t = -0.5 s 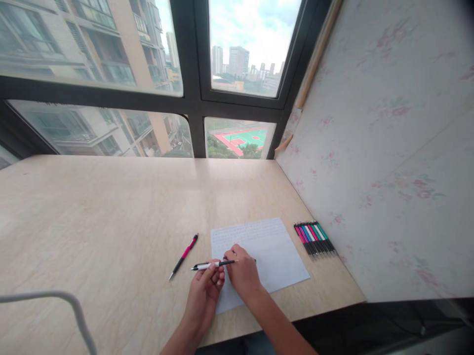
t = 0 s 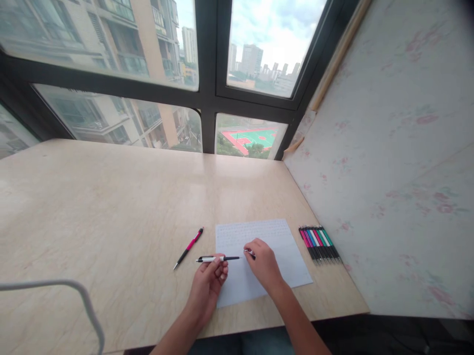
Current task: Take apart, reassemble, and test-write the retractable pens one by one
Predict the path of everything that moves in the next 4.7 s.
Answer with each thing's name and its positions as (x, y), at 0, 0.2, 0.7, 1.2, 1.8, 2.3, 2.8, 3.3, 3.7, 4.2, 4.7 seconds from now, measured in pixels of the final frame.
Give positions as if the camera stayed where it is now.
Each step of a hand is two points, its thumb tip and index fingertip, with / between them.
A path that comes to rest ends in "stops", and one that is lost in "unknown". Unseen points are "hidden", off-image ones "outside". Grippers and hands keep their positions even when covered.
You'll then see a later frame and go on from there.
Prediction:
white retractable pen barrel: (211, 259) (212, 259) (212, 259) (213, 259) (219, 265) (221, 262) (222, 264) stops
black lower pen tube: (232, 257) (233, 258) (233, 259) (234, 260) (241, 266) (241, 271) (243, 272) (246, 270) (245, 270) stops
left hand: (221, 259)/(222, 257) (222, 259)/(223, 257) (223, 260)/(224, 257) (224, 260)/(225, 258) (232, 265)/(233, 263) (233, 267)/(234, 266) stops
right hand: (249, 252)/(244, 252) (245, 253)/(240, 254) (258, 261)/(252, 257) (254, 249)/(251, 253) (248, 265)/(246, 276) (247, 267)/(244, 282) (246, 275)/(242, 278) (247, 274)/(247, 272) (248, 273)/(247, 266) (248, 269)/(245, 274) (249, 268)/(247, 277)

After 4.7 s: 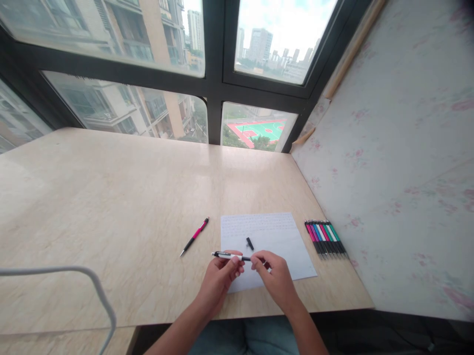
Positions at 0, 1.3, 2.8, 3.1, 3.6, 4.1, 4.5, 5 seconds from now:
black lower pen tube: (247, 259) (253, 240) stops
thin ink refill: hidden (245, 254) (244, 252) (246, 258) (268, 244) (259, 244) stops
left hand: (239, 257)/(241, 256) (232, 251)/(233, 248) (233, 250)/(233, 248) (236, 253)/(237, 251) (235, 253)/(235, 251) (237, 252)/(233, 250) (236, 254)/(233, 253) (241, 260)/(236, 257)
right hand: (254, 258)/(251, 267) (258, 242)/(256, 243) (264, 243)/(260, 246) (251, 260)/(249, 265) (276, 255)/(272, 255) (267, 250)/(263, 251) (246, 254)/(242, 257) (245, 255)/(241, 260)

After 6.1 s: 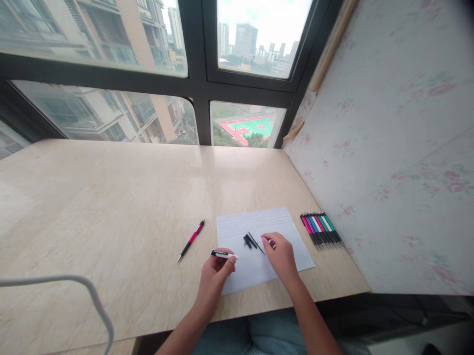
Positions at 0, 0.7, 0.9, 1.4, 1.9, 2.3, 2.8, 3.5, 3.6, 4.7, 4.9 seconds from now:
white retractable pen barrel: (224, 254) (233, 258) (233, 257) (232, 253) (234, 254) (259, 242) stops
left hand: (235, 257)/(233, 256) (237, 263)/(236, 257) (236, 263)/(236, 258) (231, 258)/(223, 243) (234, 258)/(227, 244) (237, 261)/(234, 248) (238, 262)/(239, 255) (229, 262)/(224, 282) (237, 267)/(225, 285) (250, 274)/(240, 288) (245, 270)/(246, 278)
right hand: (263, 240)/(259, 239) (243, 259)/(240, 263) (242, 259)/(239, 264) (240, 262)/(238, 268) (238, 267)/(235, 263) (265, 251)/(261, 249) (269, 245)/(265, 243) (278, 252)/(287, 268) (276, 254)/(284, 270) (270, 258)/(276, 274) (271, 257)/(276, 273)

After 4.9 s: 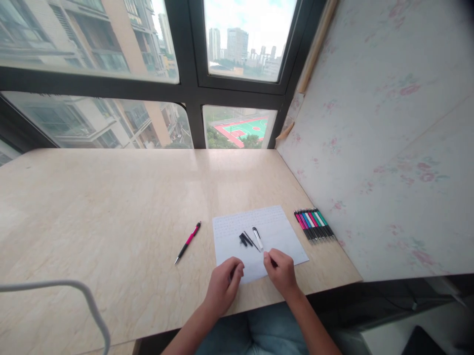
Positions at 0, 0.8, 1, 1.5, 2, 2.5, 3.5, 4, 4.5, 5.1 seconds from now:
white retractable pen barrel: (258, 239) (258, 239) (258, 239) (258, 239) (257, 236) (257, 237) (256, 238) (232, 252) (236, 260) (233, 256)
left hand: (241, 267)/(243, 275) (239, 271)/(249, 271) (234, 265)/(242, 266) (243, 272)/(249, 269) (241, 271)/(248, 266) (241, 271)/(248, 266) (242, 270)/(248, 266) (236, 259)/(238, 263) (239, 264)/(243, 264) (237, 259)/(240, 259)
right hand: (267, 254)/(272, 269) (268, 252)/(272, 268) (268, 252)/(272, 267) (273, 247)/(269, 254) (263, 244)/(264, 247) (264, 243)/(264, 244) (266, 246)/(266, 248) (245, 265)/(242, 265) (247, 262)/(242, 246) (257, 249)/(249, 244)

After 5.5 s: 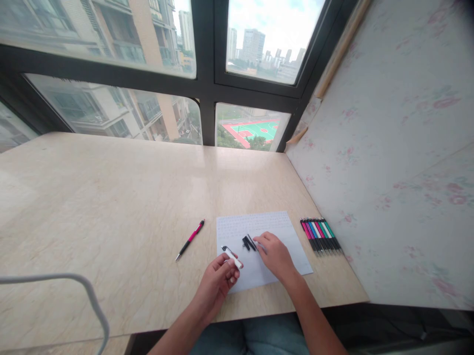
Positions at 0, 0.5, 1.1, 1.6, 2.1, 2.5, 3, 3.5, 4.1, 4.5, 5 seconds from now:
white retractable pen barrel: (232, 256) (230, 255) (229, 254) (228, 255) (229, 256) (229, 257) (222, 252) (222, 253) (215, 250) (222, 253) (222, 254)
thin ink refill: (253, 243) (253, 243) (253, 243) (253, 243) (253, 243) (253, 243) (254, 247) (256, 244) (250, 257) (243, 262) (243, 260)
left hand: (236, 259)/(237, 258) (234, 257)/(234, 257) (233, 257)/(233, 257) (232, 257)/(233, 256) (232, 259)/(234, 256) (234, 261)/(235, 259) (226, 255)/(226, 251) (227, 255)/(228, 252) (221, 251)/(221, 248) (228, 256)/(228, 252) (227, 257)/(226, 250)
right hand: (260, 245)/(252, 242) (260, 245)/(254, 244) (258, 244)/(253, 247) (245, 269)/(241, 270) (244, 266)/(239, 268) (244, 264)/(239, 267) (266, 259)/(264, 256) (265, 251)/(263, 257) (264, 261)/(260, 262) (254, 264)/(252, 270) (260, 254)/(249, 256)

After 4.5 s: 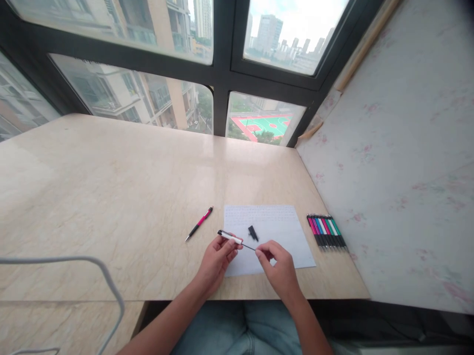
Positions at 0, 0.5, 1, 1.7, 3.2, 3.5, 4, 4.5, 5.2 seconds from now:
black lower pen tube: (255, 233) (255, 233) (255, 233) (255, 233) (255, 233) (255, 233) (261, 248) (263, 247) (266, 245)
right hand: (260, 250)/(257, 256) (266, 241)/(255, 243) (263, 240)/(255, 232) (266, 241)/(263, 243) (264, 240)/(261, 237) (260, 240)/(255, 231) (270, 242)/(266, 243) (271, 252)/(265, 245) (271, 247)/(271, 245)

